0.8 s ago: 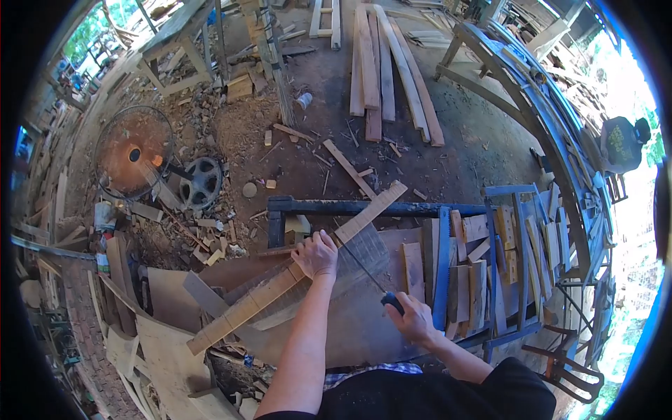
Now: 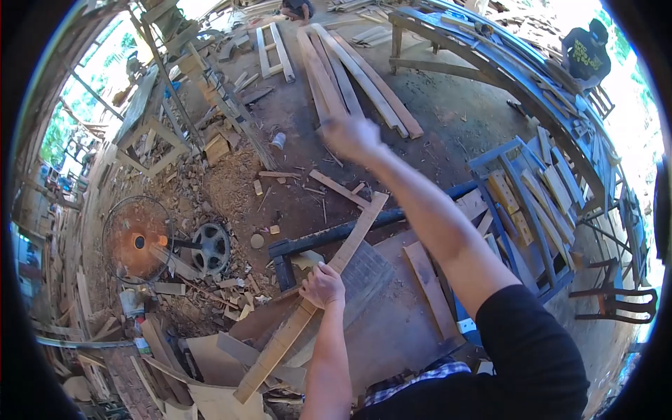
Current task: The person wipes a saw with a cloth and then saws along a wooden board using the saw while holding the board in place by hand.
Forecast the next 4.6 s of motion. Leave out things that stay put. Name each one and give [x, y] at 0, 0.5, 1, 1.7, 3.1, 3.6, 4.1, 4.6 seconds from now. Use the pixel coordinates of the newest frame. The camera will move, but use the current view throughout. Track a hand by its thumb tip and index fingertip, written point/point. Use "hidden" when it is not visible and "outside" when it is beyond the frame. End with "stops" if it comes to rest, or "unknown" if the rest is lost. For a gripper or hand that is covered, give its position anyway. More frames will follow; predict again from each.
hand saw with black and blue handle: [326, 118] [419, 263] [428, 309] [391, 335] [323, 159] [366, 253] [395, 293] [344, 302]
left hand: [320, 264]/[320, 272] [322, 264]/[317, 269] [331, 293]/[310, 283] [334, 297]/[311, 286] [334, 296]/[315, 286] [334, 297]/[315, 287] [318, 284]/[307, 281] [307, 285]/[306, 284]
right hand: [331, 135]/[340, 132] [438, 288]/[439, 292] [450, 331]/[453, 325] [413, 360]/[418, 352] [339, 184]/[350, 181] [388, 283]/[392, 279] [413, 322]/[415, 318] [368, 326]/[376, 320]

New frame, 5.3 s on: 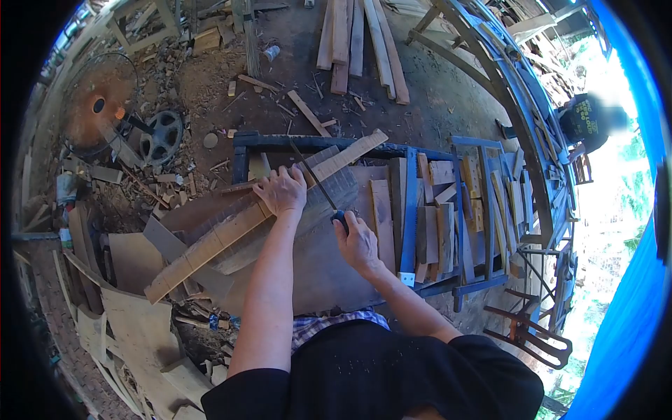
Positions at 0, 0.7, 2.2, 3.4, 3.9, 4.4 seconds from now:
hand saw with black and blue handle: [323, 191] [320, 188] [323, 192] [310, 176] stops
right hand: [335, 219]/[345, 218] [333, 218]/[342, 218] [334, 221]/[342, 218] [321, 199]/[331, 195] unknown

